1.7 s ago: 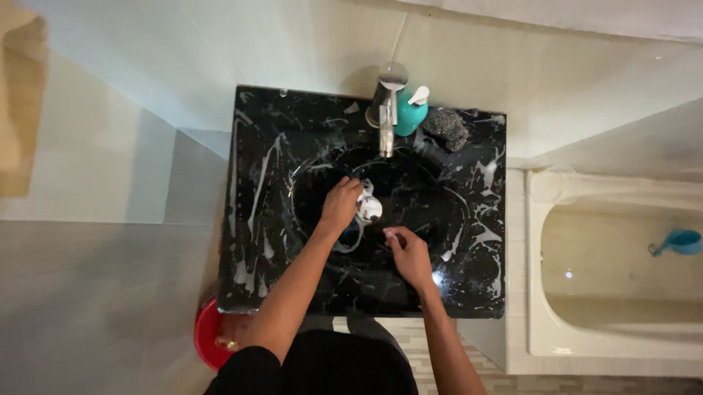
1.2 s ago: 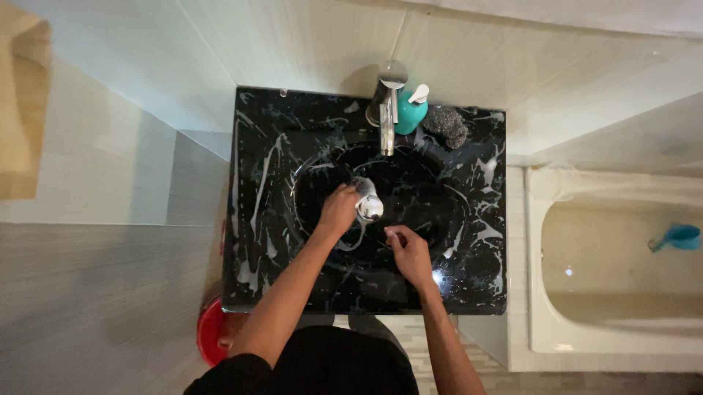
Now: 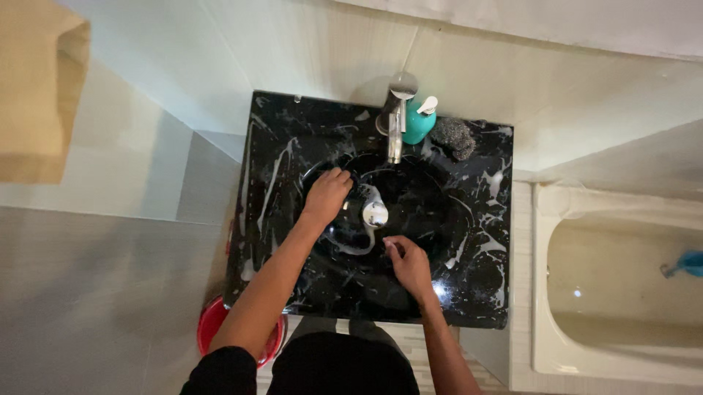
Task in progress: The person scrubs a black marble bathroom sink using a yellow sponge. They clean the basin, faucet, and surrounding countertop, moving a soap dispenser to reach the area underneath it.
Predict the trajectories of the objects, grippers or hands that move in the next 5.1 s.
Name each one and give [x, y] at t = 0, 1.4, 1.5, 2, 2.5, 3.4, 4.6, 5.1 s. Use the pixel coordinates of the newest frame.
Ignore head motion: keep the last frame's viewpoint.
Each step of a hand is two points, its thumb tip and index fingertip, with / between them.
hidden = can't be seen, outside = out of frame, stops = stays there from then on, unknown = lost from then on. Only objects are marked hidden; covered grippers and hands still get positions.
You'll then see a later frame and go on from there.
yellow sponge: hidden [357, 238] [353, 239] [355, 235] [383, 229] [392, 210] [395, 192] [385, 231]
left hand: [342, 191]/[348, 185] [348, 241]/[352, 236] [345, 239]/[347, 237] [336, 221]/[328, 224] [337, 223]/[328, 225] [349, 206]/[334, 215] [345, 213]/[334, 219] [333, 209]/[326, 213]
right hand: [389, 244]/[387, 240] [367, 254]/[361, 233] [362, 249]/[358, 238] [367, 245]/[364, 242] [390, 237]/[392, 233] [395, 232]/[392, 215] [401, 203]/[400, 191] [395, 237]/[395, 228]

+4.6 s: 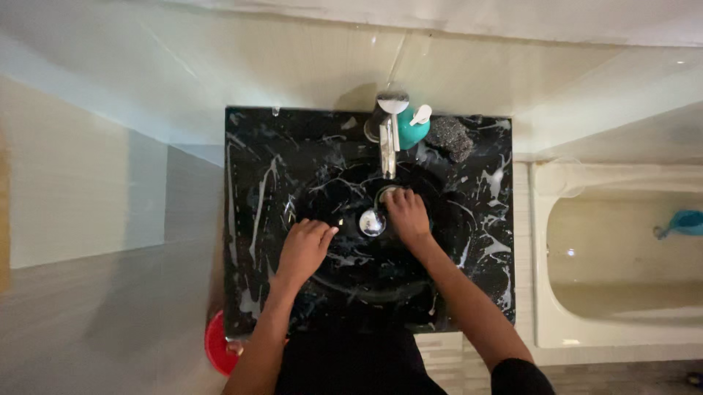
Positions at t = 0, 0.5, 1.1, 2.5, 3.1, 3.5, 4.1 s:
yellow sponge: [387, 195] [380, 235] [340, 225] [298, 228] [343, 183] [313, 229] [370, 182]
left hand: [336, 231]/[324, 238] [322, 230]/[315, 234] [285, 239]/[280, 238] [259, 233]/[253, 233] [253, 231]/[248, 230] [273, 229]/[266, 230] [288, 222]/[282, 222]
right hand: [394, 206]/[391, 195] [390, 241]/[389, 232] [345, 237]/[348, 231] [297, 235]/[305, 231] [341, 195]/[348, 184] [317, 238]/[321, 231] [373, 197]/[376, 183]

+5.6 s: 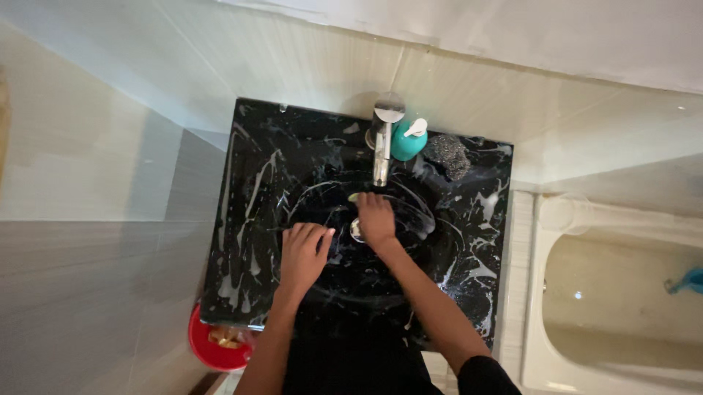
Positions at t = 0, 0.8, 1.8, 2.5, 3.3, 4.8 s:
yellow sponge: [356, 199] hidden [318, 243] [325, 199] [321, 193] [344, 250]
left hand: [333, 233]/[327, 233] [322, 240]/[317, 240] [263, 257]/[258, 256] [282, 234]/[278, 233] [301, 216]/[295, 217] [288, 264]/[281, 264]
right hand: [363, 206]/[363, 202] [378, 238]/[379, 234] [325, 253]/[324, 245] [323, 206]/[327, 201] [325, 203]/[328, 196] [349, 255]/[353, 250]

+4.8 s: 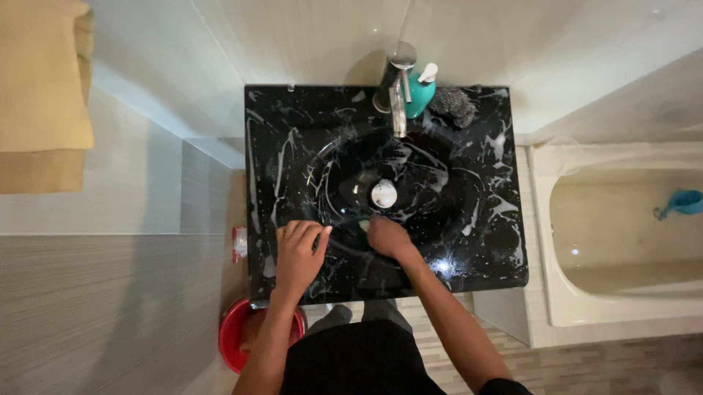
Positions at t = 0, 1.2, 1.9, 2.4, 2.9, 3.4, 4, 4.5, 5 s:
yellow sponge: [366, 226] hidden [383, 226] [382, 199] [379, 168] [411, 182] [383, 226] [399, 217] [415, 221]
left hand: [330, 230]/[323, 232] [361, 215]/[353, 216] [352, 229]/[344, 230] [354, 208]/[347, 211] [361, 191]/[353, 195] [355, 203]/[349, 206] [338, 234]/[331, 235] [398, 224]/[387, 226] [407, 225]/[404, 209]
right hand: [372, 230]/[375, 225] [432, 204]/[435, 205] [391, 226]/[393, 224] [401, 199]/[401, 193] [389, 176]/[387, 166] [418, 184]/[418, 182] [389, 226]/[393, 223] [405, 228]/[409, 217] [432, 215]/[434, 209]

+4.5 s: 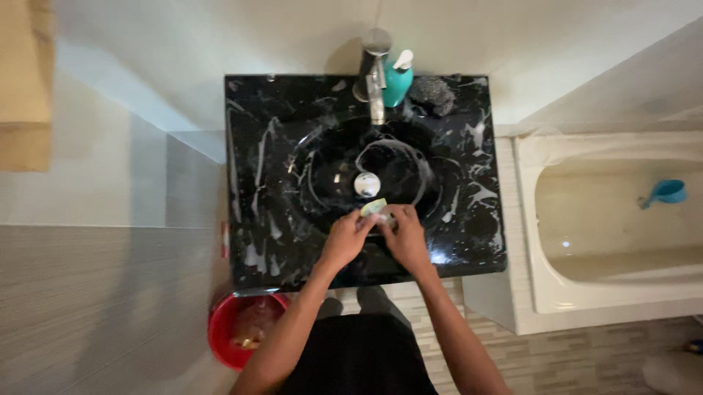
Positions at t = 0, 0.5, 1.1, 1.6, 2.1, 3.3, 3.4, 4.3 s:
yellow sponge: [376, 211] [393, 215] [396, 213] [389, 209] [388, 160] [408, 185] [397, 198] [379, 221]
left hand: [374, 218]/[365, 220] [385, 219]/[382, 203] [392, 220]/[392, 211] [387, 208]/[391, 199] [382, 162]/[387, 157] [403, 189]/[409, 181] [391, 202]/[398, 193] [372, 221]/[378, 215]
right hand: [381, 222]/[385, 211] [408, 209]/[410, 202] [424, 198]/[425, 195] [424, 189]/[423, 187] [432, 185]/[431, 183] [429, 192]/[427, 190] [427, 194]/[423, 191] [409, 212]/[407, 210]

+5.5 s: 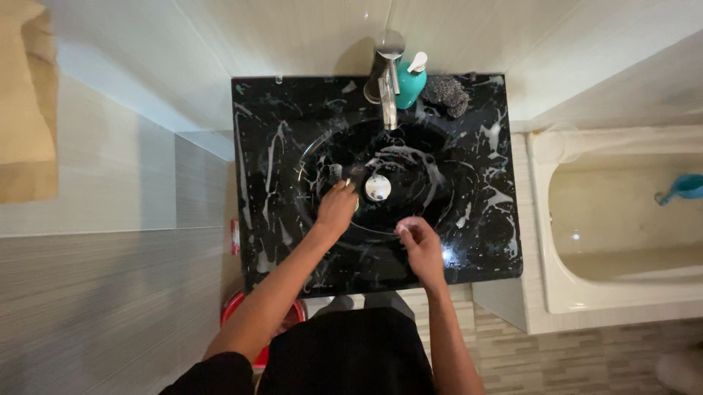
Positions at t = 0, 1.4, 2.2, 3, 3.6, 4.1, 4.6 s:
yellow sponge: [353, 194] hidden [314, 136] [300, 87] [244, 74] [317, 101] [347, 86]
left hand: [349, 202]/[351, 204] [345, 168]/[348, 152] [309, 155]/[311, 138] [294, 107]/[296, 88] [238, 84]/[239, 69] [309, 111]/[312, 100] [339, 97]/[344, 80]
right hand: [401, 229]/[399, 226] [393, 209]/[391, 207] [367, 194]/[366, 193] [339, 157]/[336, 156] [320, 154]/[319, 153] [340, 162]/[339, 160] [399, 158]/[401, 154]

